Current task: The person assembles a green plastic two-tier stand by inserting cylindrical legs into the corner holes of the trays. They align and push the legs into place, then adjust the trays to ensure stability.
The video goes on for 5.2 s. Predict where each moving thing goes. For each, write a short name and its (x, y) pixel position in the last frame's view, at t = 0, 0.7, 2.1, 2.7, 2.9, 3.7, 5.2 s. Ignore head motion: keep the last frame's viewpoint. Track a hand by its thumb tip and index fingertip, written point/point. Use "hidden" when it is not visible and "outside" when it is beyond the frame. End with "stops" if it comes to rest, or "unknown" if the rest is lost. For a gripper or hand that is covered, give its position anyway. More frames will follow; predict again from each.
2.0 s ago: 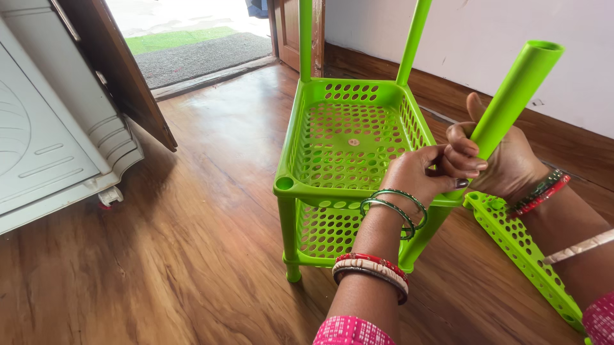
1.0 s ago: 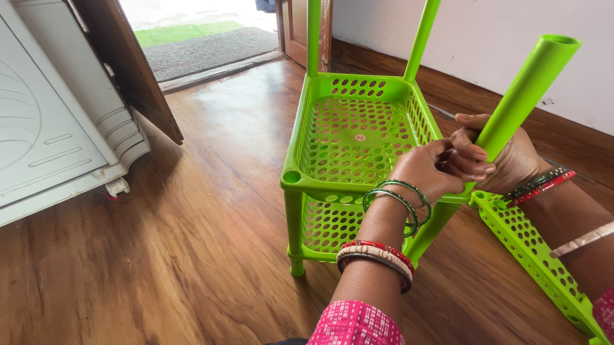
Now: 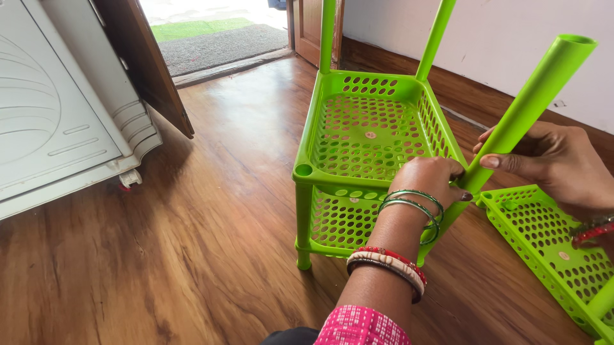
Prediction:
left hand: (468, 199)/(461, 178) (456, 179)/(457, 174) (469, 192)/(459, 176) stops
right hand: (490, 159)/(482, 146) (475, 103)/(487, 120) (477, 134)/(493, 153) (480, 133)/(496, 152) (480, 132)/(494, 152) (472, 130)/(486, 146) (486, 109)/(495, 115)

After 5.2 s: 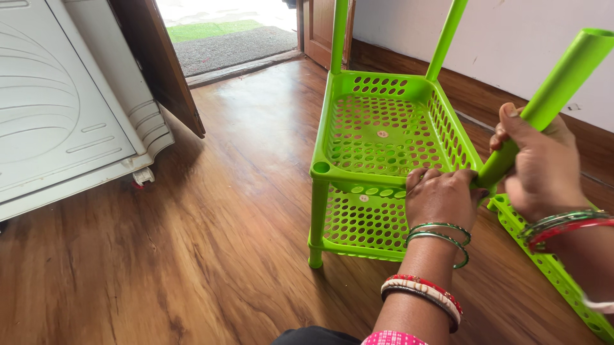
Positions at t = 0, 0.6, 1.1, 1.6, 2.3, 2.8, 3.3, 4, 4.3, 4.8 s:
green plastic tube leg: (541, 107) (542, 106) (540, 106) (544, 90) (539, 104) (538, 113) (562, 141) (546, 190) (526, 198) (520, 212)
left hand: (484, 192)/(473, 186) (483, 191)/(470, 183) (482, 190)/(470, 180) (480, 190)/(467, 186) (482, 187)/(471, 178) (506, 186)/(494, 157) (561, 190)/(536, 171) (557, 201)/(533, 203) (542, 211)/(522, 206) (547, 221)/(515, 217)
right hand: (505, 110)/(515, 116) (486, 154)/(504, 143) (494, 168)/(495, 165) (511, 148)/(494, 131) (502, 163)/(497, 147) (515, 161)/(504, 156) (560, 163)/(550, 167) (552, 200)/(554, 197) (539, 206)/(537, 200) (516, 247)/(517, 235)

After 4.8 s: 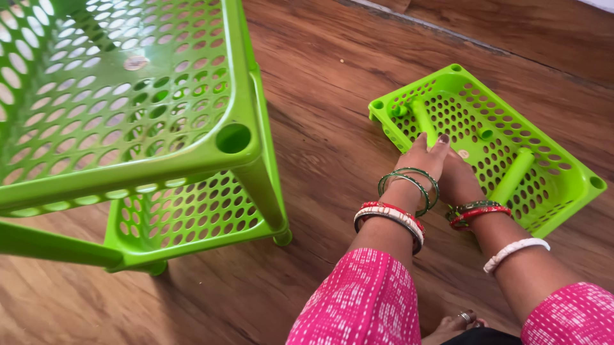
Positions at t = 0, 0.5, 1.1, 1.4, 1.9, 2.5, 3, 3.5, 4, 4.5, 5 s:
green plastic two-tier stand: (149, 107) (149, 107) (149, 107) (149, 107) (159, 158) (184, 151) (197, 136) (196, 132) (196, 134) (206, 140) (220, 143)
green plastic tube leg: (427, 127) (428, 138) hidden hidden hidden hidden hidden (384, 183) (384, 183) hidden hidden
left hand: (446, 137)/(419, 135) (454, 151)/(427, 146) (432, 122)/(429, 88) (354, 142)/(353, 105) (329, 168)/(291, 143) (317, 184)/(281, 156) (297, 157)/(268, 135) (258, 145)/(260, 134) (269, 146)/(252, 108) (281, 151)/(259, 105) (282, 165)/(261, 111)
right hand: (422, 170)/(424, 155) (439, 193)/(446, 175) (407, 169)/(415, 140) (342, 174)/(352, 127) (322, 165)/(283, 118) (324, 164)/(293, 116) (308, 138)/(288, 93) (292, 123)/(275, 90) (296, 101)/(300, 77) (289, 130)/(293, 102) (338, 132)/(354, 109)

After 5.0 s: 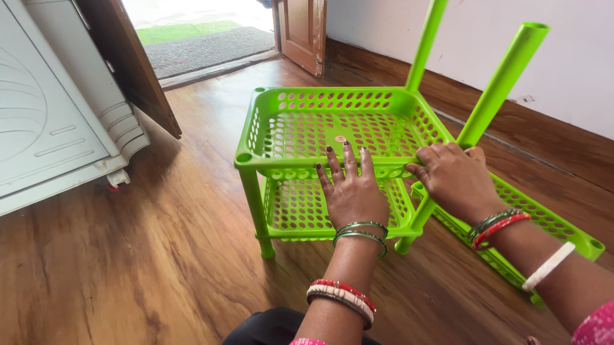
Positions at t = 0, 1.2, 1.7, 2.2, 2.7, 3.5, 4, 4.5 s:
green plastic tube leg: (500, 86) (486, 102) (485, 101) (487, 103) (485, 103) stops
left hand: (369, 185)/(362, 149) (446, 181)/(435, 166) (449, 178)/(436, 160) (448, 180)/(428, 168) (449, 179)/(429, 168) (444, 178)/(432, 160) stops
right hand: (411, 169)/(421, 158) (445, 108)/(453, 129) (443, 120)/(451, 128) (442, 130)/(458, 143) (464, 100)/(462, 110) (471, 96)/(457, 124) (442, 109)/(451, 120) (443, 119)/(450, 123)

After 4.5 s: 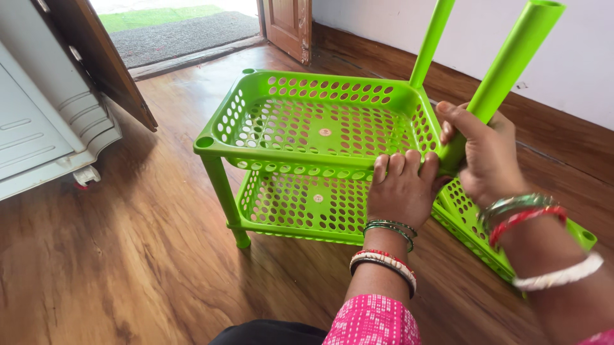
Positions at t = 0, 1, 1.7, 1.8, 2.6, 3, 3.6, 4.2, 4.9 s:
right hand: (445, 110)/(453, 115) (443, 105)/(452, 116) (445, 115)/(466, 131) (443, 113)/(453, 120) (459, 98)/(476, 120) (452, 83)/(464, 102) (448, 100)/(466, 115) (448, 102)/(475, 119) (458, 77)/(467, 99)

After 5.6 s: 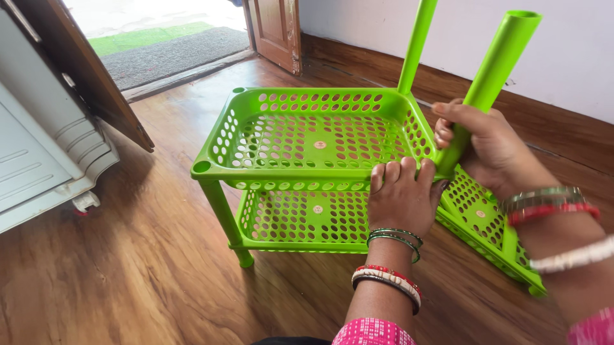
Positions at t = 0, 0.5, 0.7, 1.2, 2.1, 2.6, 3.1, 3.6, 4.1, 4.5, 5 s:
green plastic tube leg: (483, 93) (484, 90) (488, 88) (481, 92) (488, 85) (489, 86) (490, 83) stops
left hand: (444, 182)/(427, 165) (442, 181)/(426, 163) (444, 183)/(429, 164) (431, 173)/(425, 165) (460, 166)/(441, 141) (464, 168)/(438, 148) (462, 164)/(443, 142) (474, 162)/(443, 138) (456, 170)/(447, 151) (469, 168)/(445, 143) (462, 172)/(449, 131)
right hand: (444, 110)/(451, 117) (440, 107)/(449, 115) (455, 116)/(466, 127) (454, 171)/(441, 156) (435, 200)/(435, 190) (432, 203)/(432, 188) (433, 193)/(431, 184) (437, 197)/(435, 187) (430, 197)/(431, 185) (433, 198)/(436, 195) (429, 198)/(434, 190)

